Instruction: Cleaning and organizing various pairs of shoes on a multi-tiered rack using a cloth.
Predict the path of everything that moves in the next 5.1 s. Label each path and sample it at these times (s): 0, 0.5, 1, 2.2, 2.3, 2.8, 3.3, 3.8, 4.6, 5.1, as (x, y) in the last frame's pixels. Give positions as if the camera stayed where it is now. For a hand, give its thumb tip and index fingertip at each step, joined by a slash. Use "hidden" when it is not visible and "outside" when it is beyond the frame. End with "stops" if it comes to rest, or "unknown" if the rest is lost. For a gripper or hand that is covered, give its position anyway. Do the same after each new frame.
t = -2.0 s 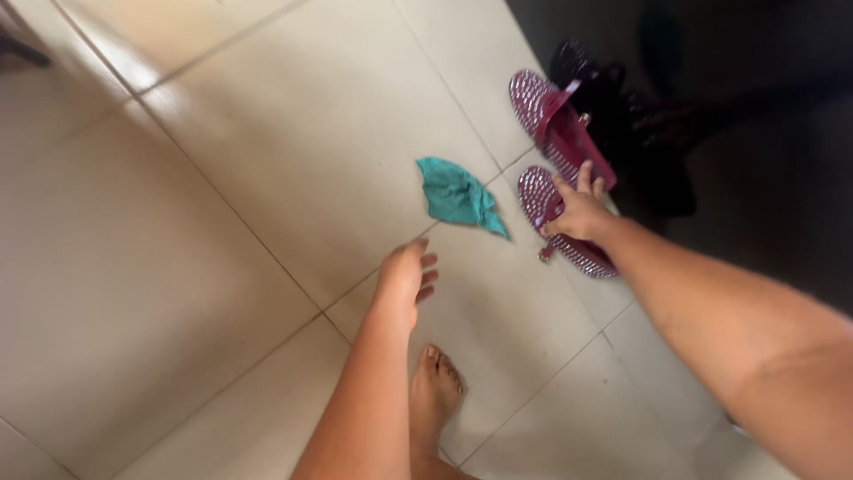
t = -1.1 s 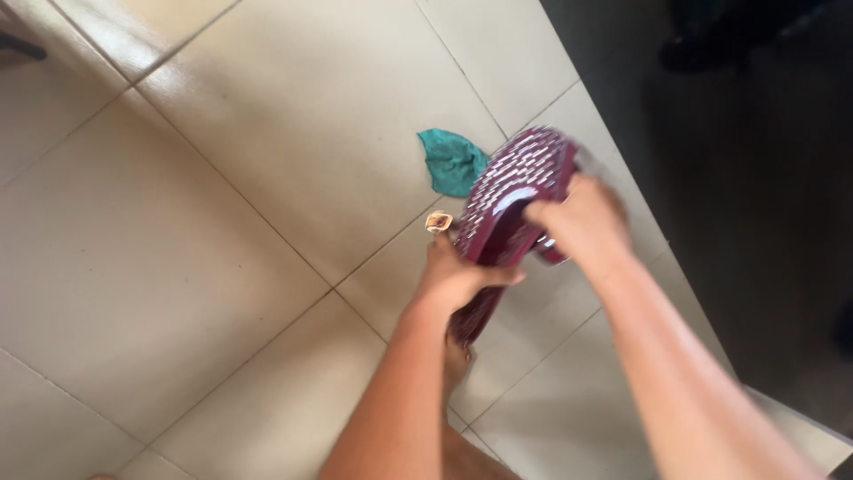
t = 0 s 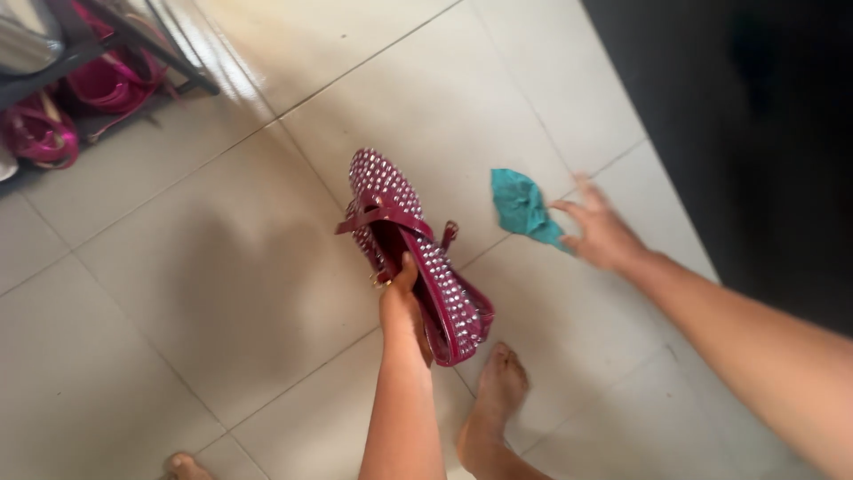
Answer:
burgundy studded flat shoe: (411, 256) (452, 250) (207, 295) hidden hidden hidden hidden hidden hidden hidden
burgundy studded flat shoe: (475, 307) (510, 311) (414, 264) hidden hidden hidden hidden hidden hidden hidden
teal cleaning cloth: (522, 207) (528, 231) (574, 86) hidden hidden hidden hidden hidden hidden hidden
left hand: (408, 254)/(427, 254) (447, 253)/(464, 253) (330, 322)/(386, 329) unknown
right hand: (559, 240)/(555, 209) (529, 271)/(538, 252) unknown

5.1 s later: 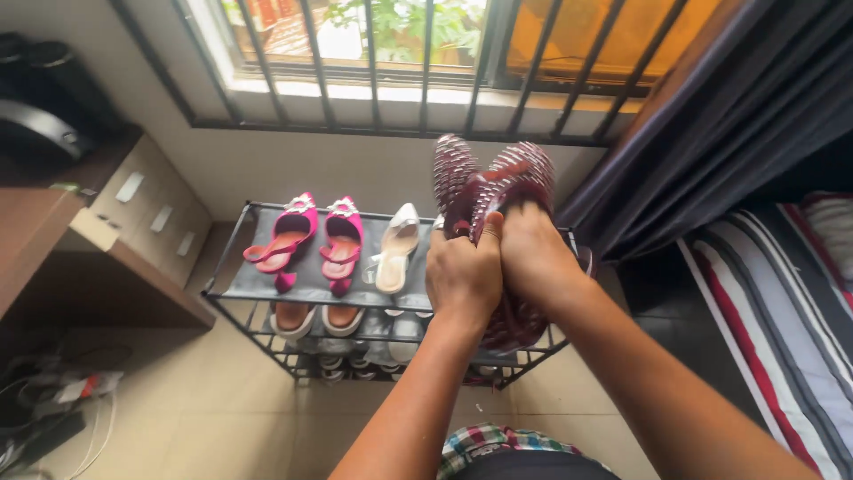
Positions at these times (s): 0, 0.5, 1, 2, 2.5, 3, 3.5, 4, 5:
burgundy studded flat shoe: (456, 197) (460, 200) (515, 197) (528, 312) (535, 330) (536, 337) (537, 342) (604, 258) (538, 326)
burgundy studded flat shoe: (517, 220) (529, 232) (554, 257) (580, 269) (582, 292) (582, 293) (593, 314) (576, 294) (582, 269)
teal cleaning cloth: hidden (514, 319) (624, 283) (646, 270) (633, 277) (622, 257) (587, 235) (588, 237) (592, 244)
left hand: (496, 213)/(475, 247) (496, 207)/(477, 249) (539, 255)/(558, 263) (542, 231)/(567, 234) (562, 244)/(573, 256) (573, 239)/(577, 267) (572, 255)/(566, 275) (562, 251)/(547, 262) (555, 225)/(544, 245)
right hand: (503, 239)/(506, 225) (530, 321)/(515, 319) (628, 291)/(611, 268) (633, 298)/(612, 274) (623, 291)/(607, 293) (643, 280)/(638, 248) (582, 293)/(547, 275) (567, 289)/(558, 259) (638, 252)/(617, 226)

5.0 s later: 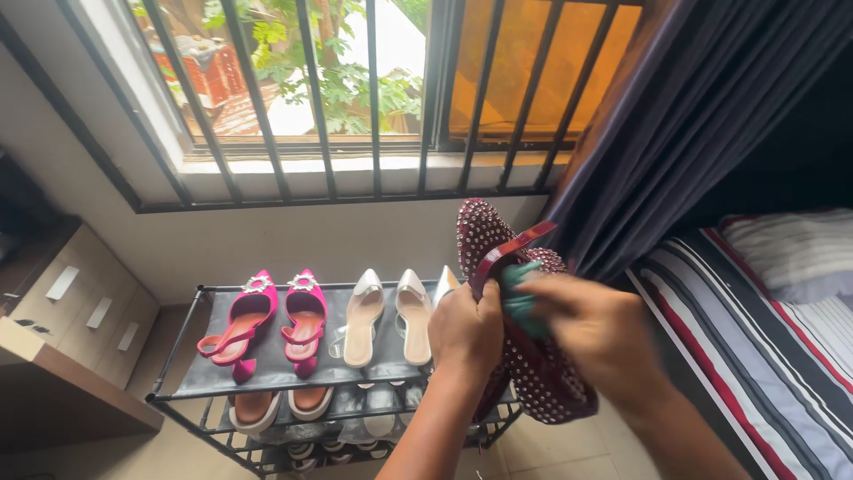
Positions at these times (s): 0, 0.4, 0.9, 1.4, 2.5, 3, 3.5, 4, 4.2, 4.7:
burgundy studded flat shoe: (493, 380) (515, 279) (489, 385) (492, 251) (486, 360) (541, 388) (596, 431) (535, 477) outside outside
burgundy studded flat shoe: (522, 317) (488, 322) (506, 319) (467, 294) (501, 306) (556, 325) (606, 352) (556, 403) (519, 430) (525, 428)
teal cleaning cloth: (522, 296) (524, 298) (525, 301) (582, 411) outside outside (584, 462) stops
left hand: (491, 281)/(486, 298) (459, 283)/(459, 295) (470, 282)/(471, 306) (436, 278)/(439, 285) (462, 268)/(479, 273) (518, 286)/(533, 290) (596, 323)/(563, 340) (533, 362)/(512, 382) (459, 402)/(455, 423) outside/(362, 443)
right hand: (562, 297)/(540, 277) (536, 401)/(491, 376) (554, 313)/(538, 282) (550, 379)/(546, 371) outside/(623, 478) (679, 475)/(679, 459) (724, 345)/(655, 355) (619, 469)/(576, 449) outside/(534, 471) outside/(531, 479)

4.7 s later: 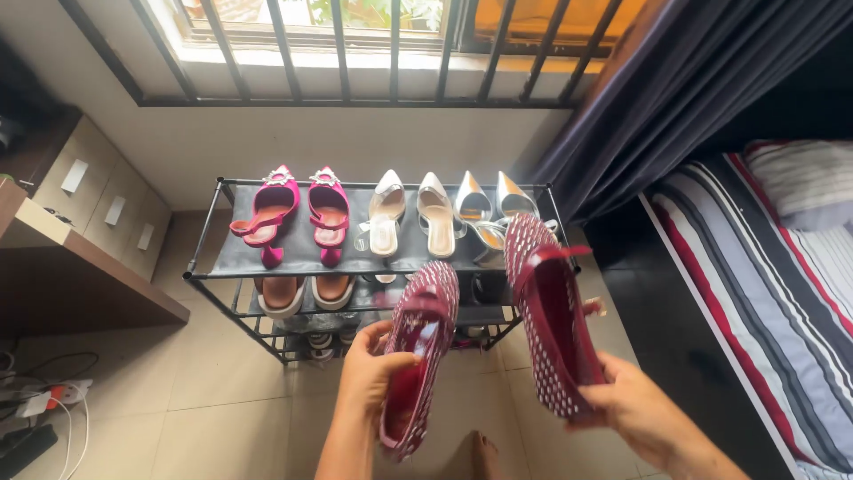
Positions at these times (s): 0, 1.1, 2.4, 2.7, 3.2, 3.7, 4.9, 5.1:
burgundy studded flat shoe: (417, 360) hidden (451, 316) (441, 319) (425, 323) (424, 328) (449, 299) (450, 298)
burgundy studded flat shoe: (554, 320) (512, 329) (505, 306) (490, 310) (486, 323) (487, 305) (473, 291) (474, 291)
right hand: (569, 385)/(555, 363) (524, 342)/(530, 325) (524, 310)/(519, 304) (509, 315)/(504, 310) (502, 320)/(501, 309) (503, 309)/(503, 308) (482, 292)/(477, 282) (483, 289)/(476, 280)

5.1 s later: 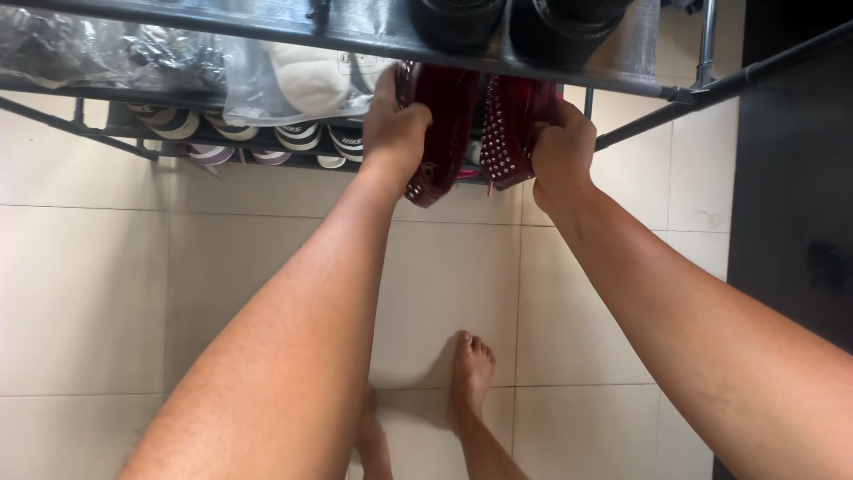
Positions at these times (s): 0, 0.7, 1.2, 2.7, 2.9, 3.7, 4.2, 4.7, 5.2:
burgundy studded flat shoe: (440, 131) (472, 116) (459, 117) (410, 78) stops
burgundy studded flat shoe: (517, 127) (520, 122) (505, 121) (505, 95) stops
translucent plastic bag with white shoes: (313, 83) (313, 83) (313, 83) (313, 83) (313, 83) (318, 54) (289, 73) (252, 105) outside
left hand: (422, 112)/(403, 61) (472, 39)/(439, 35) (463, 74)/(446, 65) (344, 204)/(350, 190) (325, 230)/(326, 237) (244, 68)/(258, 68) (162, 84)/(175, 72) (107, 194)/(132, 179) unknown
right hand: (541, 130)/(534, 96) (547, 102)/(548, 80) (517, 102)/(519, 90) (372, 217)/(333, 228) (317, 109)/(298, 107) (395, 68)/(385, 98) (406, 48)/(378, 69) (351, 126)/(333, 117) outside

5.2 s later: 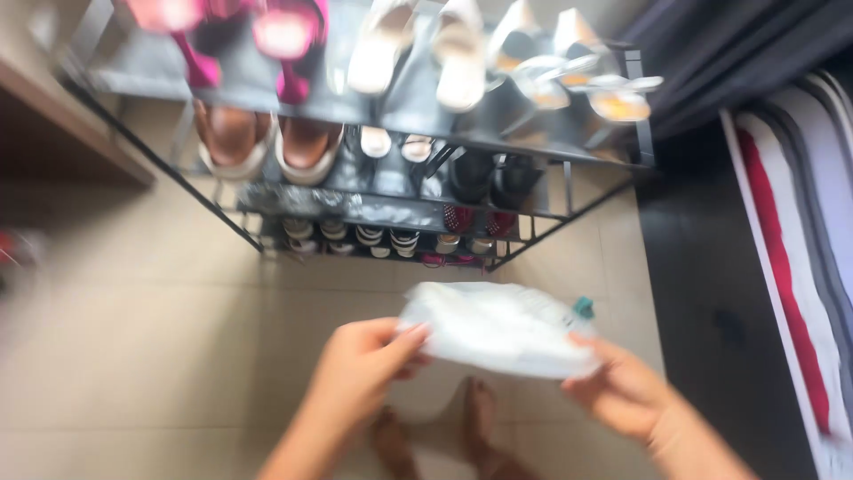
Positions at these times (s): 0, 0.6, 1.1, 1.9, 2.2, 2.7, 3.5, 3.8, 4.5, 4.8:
translucent plastic bag with white shoes: (496, 328) outside hidden hidden hidden hidden hidden hidden hidden hidden
left hand: (420, 330)/(430, 343) outside unknown
right hand: (578, 340)/(555, 331) outside unknown

